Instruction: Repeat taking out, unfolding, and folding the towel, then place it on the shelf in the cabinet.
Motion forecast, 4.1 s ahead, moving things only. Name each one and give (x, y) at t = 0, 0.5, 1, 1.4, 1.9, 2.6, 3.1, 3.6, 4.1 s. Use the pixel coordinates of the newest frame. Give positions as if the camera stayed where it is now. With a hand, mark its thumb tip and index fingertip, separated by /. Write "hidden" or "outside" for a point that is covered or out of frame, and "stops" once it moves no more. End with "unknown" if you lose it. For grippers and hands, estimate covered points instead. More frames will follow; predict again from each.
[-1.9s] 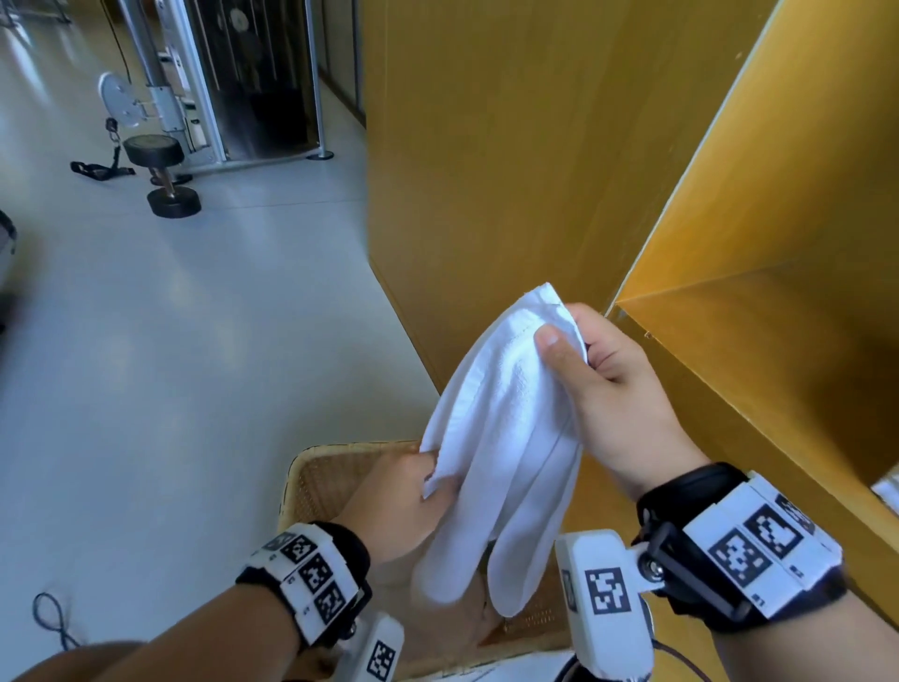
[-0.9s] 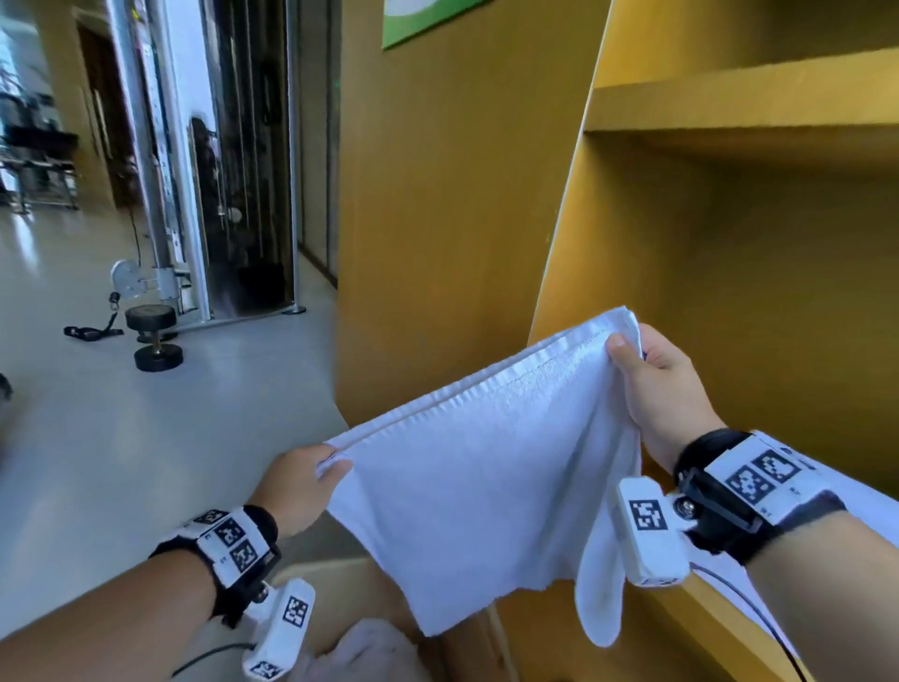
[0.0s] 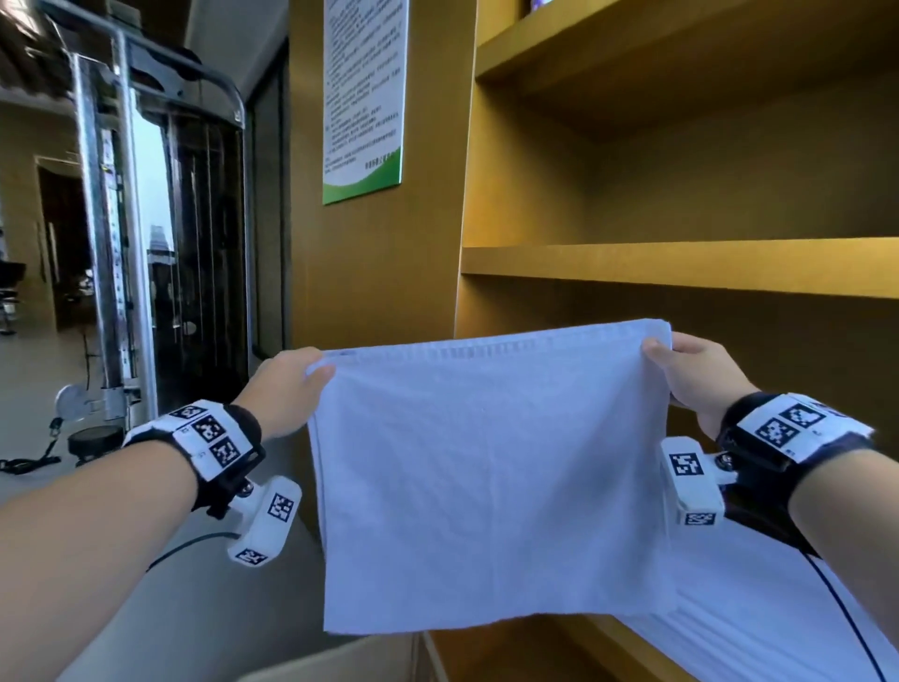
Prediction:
white towel: (492, 478) (558, 469) (646, 456) (694, 434) (748, 441) (758, 475) (744, 480) (735, 539) (720, 610)
left hand: (325, 363)/(308, 389) (377, 348)/(381, 355) (504, 336)/(483, 320) (530, 320)/(546, 313) (607, 319)/(620, 316) (605, 350)/(609, 346) (564, 370)/(559, 373) (552, 427)/(548, 438) (566, 489)/(565, 496)
right hand: (650, 335)/(631, 350) (761, 336)/(748, 350) outside/(893, 334) outside outside outside outside outside outside

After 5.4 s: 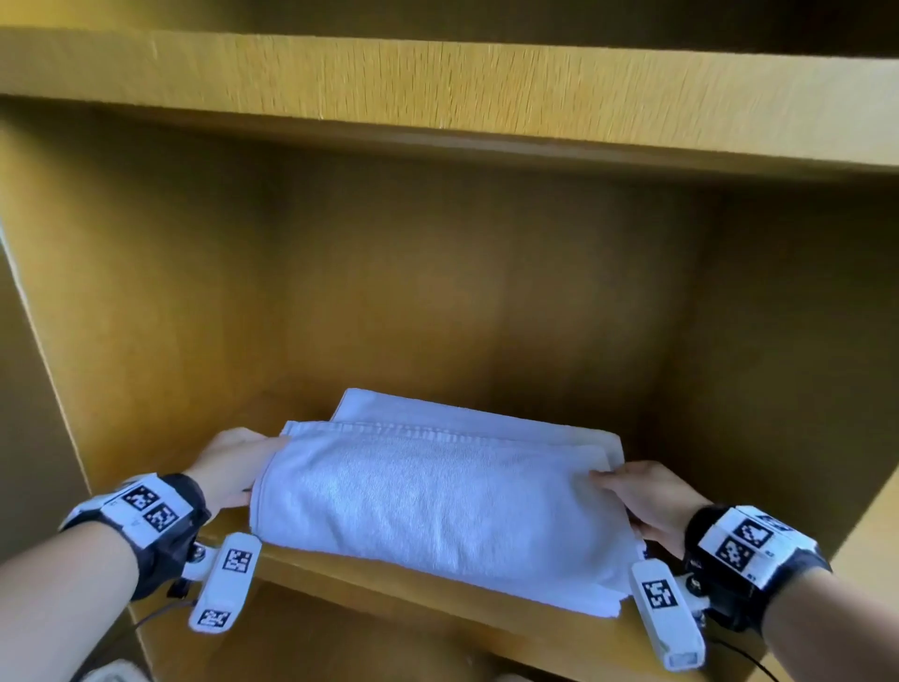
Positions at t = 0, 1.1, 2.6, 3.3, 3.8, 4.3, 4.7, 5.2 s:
white towel: (442, 492) (449, 483) (464, 439) (467, 463) (464, 469) (463, 458) (463, 464) (430, 456)
left hand: (302, 442)/(291, 454) (240, 472)/(258, 474) (290, 314)/(305, 329) (348, 367)/(333, 379) (345, 410)/(343, 422) (341, 397)/(340, 406) (338, 419)/(314, 417) (370, 391)/(371, 398)
right hand: (592, 473)/(597, 480) (641, 514)/(640, 517) (646, 367)/(642, 379) (599, 415)/(601, 427) (594, 454)/(596, 473) (605, 451)/(606, 450) (598, 461)/(619, 460) (446, 403)/(449, 412)

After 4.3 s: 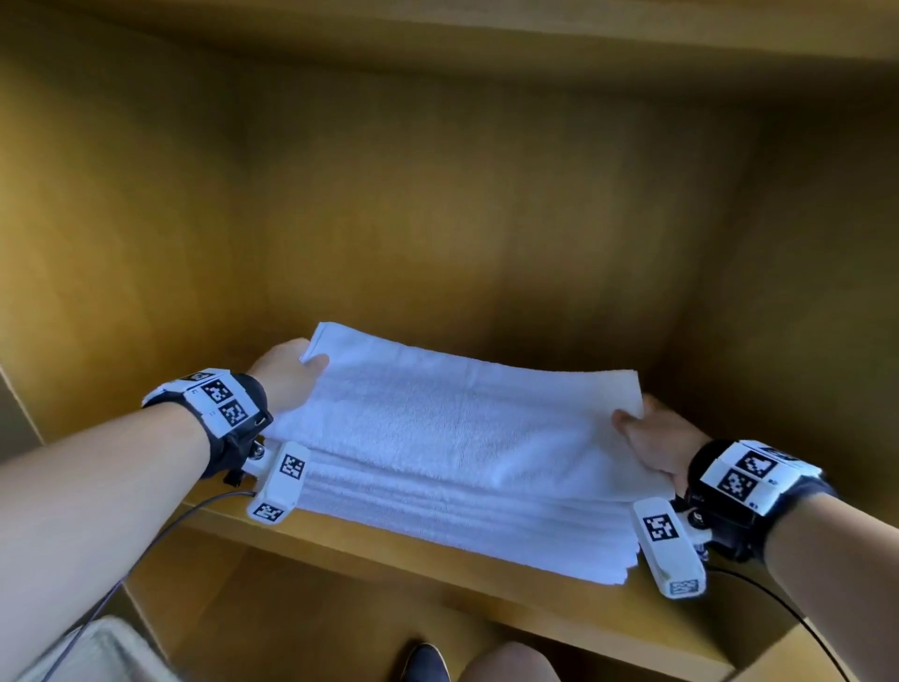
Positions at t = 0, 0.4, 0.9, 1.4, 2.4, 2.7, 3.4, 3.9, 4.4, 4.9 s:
white towel: (461, 419) (459, 426) (418, 410) (425, 413) (436, 428) (467, 453) stops
left hand: (324, 351)/(324, 362) (322, 376)/(295, 373) (357, 345)/(358, 353) (360, 373)/(355, 356) (335, 372)/(330, 372) (324, 403)/(293, 426) (328, 409)/(308, 436) (317, 437)/(307, 444) (264, 530)/(215, 567) (132, 610)/(67, 675)
right hand: (617, 412)/(618, 411) (609, 423)/(630, 421) (442, 358)/(445, 369) (469, 381)/(488, 392) (523, 389)/(556, 407) (404, 437)/(431, 449) (540, 464)/(567, 474) (562, 476)/(593, 495) (446, 514)/(499, 544) (260, 552)/(315, 554)

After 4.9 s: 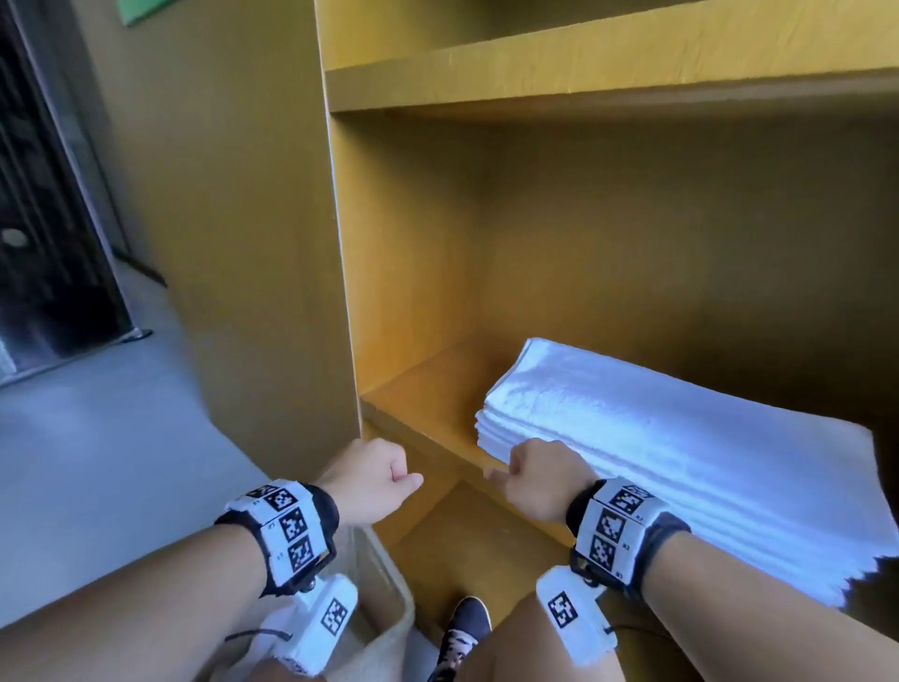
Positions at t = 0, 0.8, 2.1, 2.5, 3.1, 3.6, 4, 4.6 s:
white towel: hidden (248, 624) (286, 657) (285, 643) (276, 586) (268, 552) (262, 534) (279, 540)
left hand: (418, 470)/(390, 490) (239, 577)/(218, 605) outside (248, 652)/(248, 659) (248, 564)/(254, 567) (250, 514)/(252, 513) (242, 501)/(263, 493) (246, 507)/(255, 504)
right hand: (488, 464)/(519, 483) (311, 545)/(326, 554) (305, 650)/(310, 639) (305, 617)/(309, 618) (299, 541)/(306, 547) (281, 518)/(288, 514) (270, 565)/(274, 539) (290, 535)/(284, 543)

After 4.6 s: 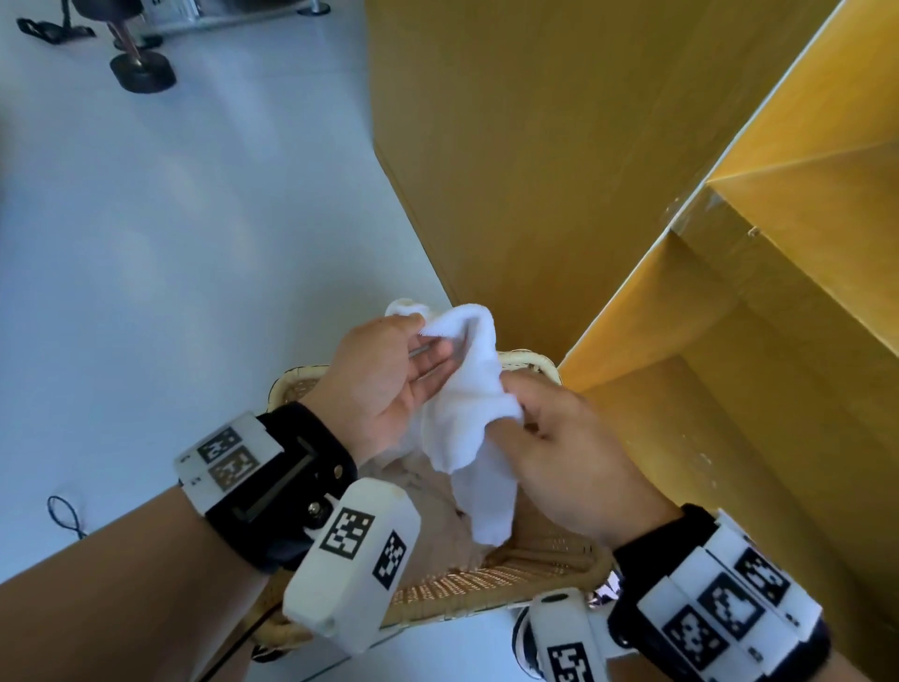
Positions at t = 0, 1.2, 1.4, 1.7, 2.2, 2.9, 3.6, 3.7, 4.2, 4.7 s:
white towel: (466, 408) (525, 363) (513, 380) (487, 370) (448, 390) (469, 417) (506, 393) (500, 393) (464, 396) (452, 431)
left hand: (423, 319)/(435, 316) (431, 347)/(412, 383) (430, 325)/(454, 340) (422, 290)/(449, 293) (405, 269)/(442, 280) (419, 292)/(425, 315) (448, 369)/(429, 403) (434, 355)/(433, 387) (432, 331)/(462, 348) (441, 352)/(458, 380)
right hand: (491, 415)/(483, 432) (611, 312)/(604, 298) (583, 313)/(593, 303) (558, 347)/(559, 326) (446, 387)/(458, 368) (485, 355)/(483, 378) (537, 310)/(507, 321) (538, 311)/(512, 324) (489, 375)/(496, 360) (466, 377)/(460, 378)

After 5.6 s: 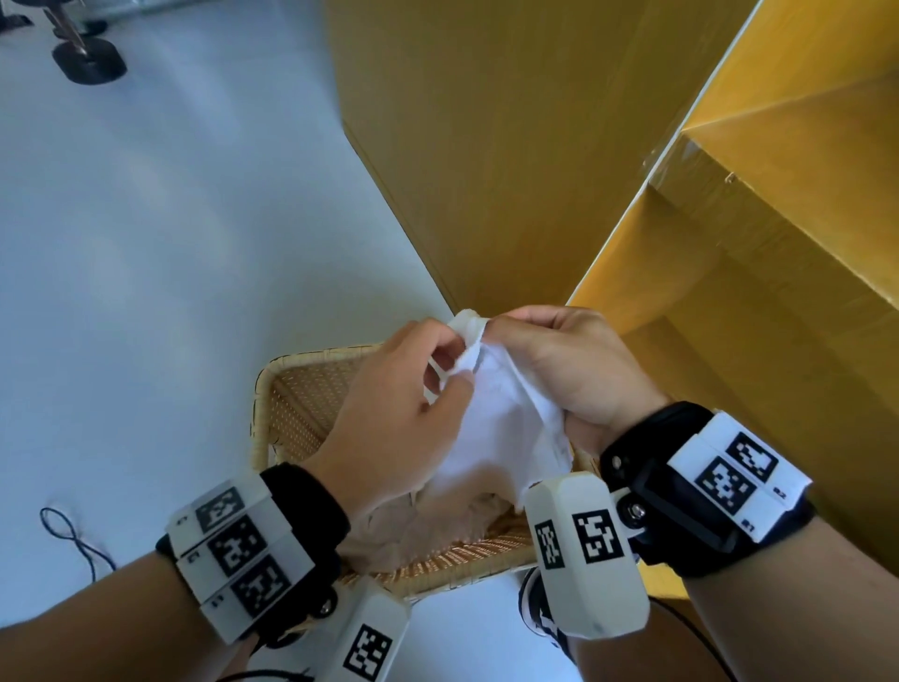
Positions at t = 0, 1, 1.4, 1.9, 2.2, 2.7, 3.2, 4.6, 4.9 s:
white towel: (494, 415) (455, 378) (442, 378) (424, 378) (418, 385) (426, 404) (448, 394) (394, 391) (397, 389)
left hand: (470, 368)/(461, 370) (461, 343)/(471, 310) (429, 313)/(432, 323) (421, 313)/(426, 302) (422, 323)/(428, 305) (377, 275)/(408, 307) (395, 301)/(441, 303) (288, 248)/(288, 308) (257, 257)/(276, 310)
right hand: (481, 337)/(477, 344) (511, 306)/(513, 284) (494, 334)/(486, 315) (453, 355)/(450, 345) (457, 358)/(466, 371) (447, 341)/(454, 369) (463, 320)/(454, 330) (487, 425)/(529, 422) (522, 424)/(538, 424)

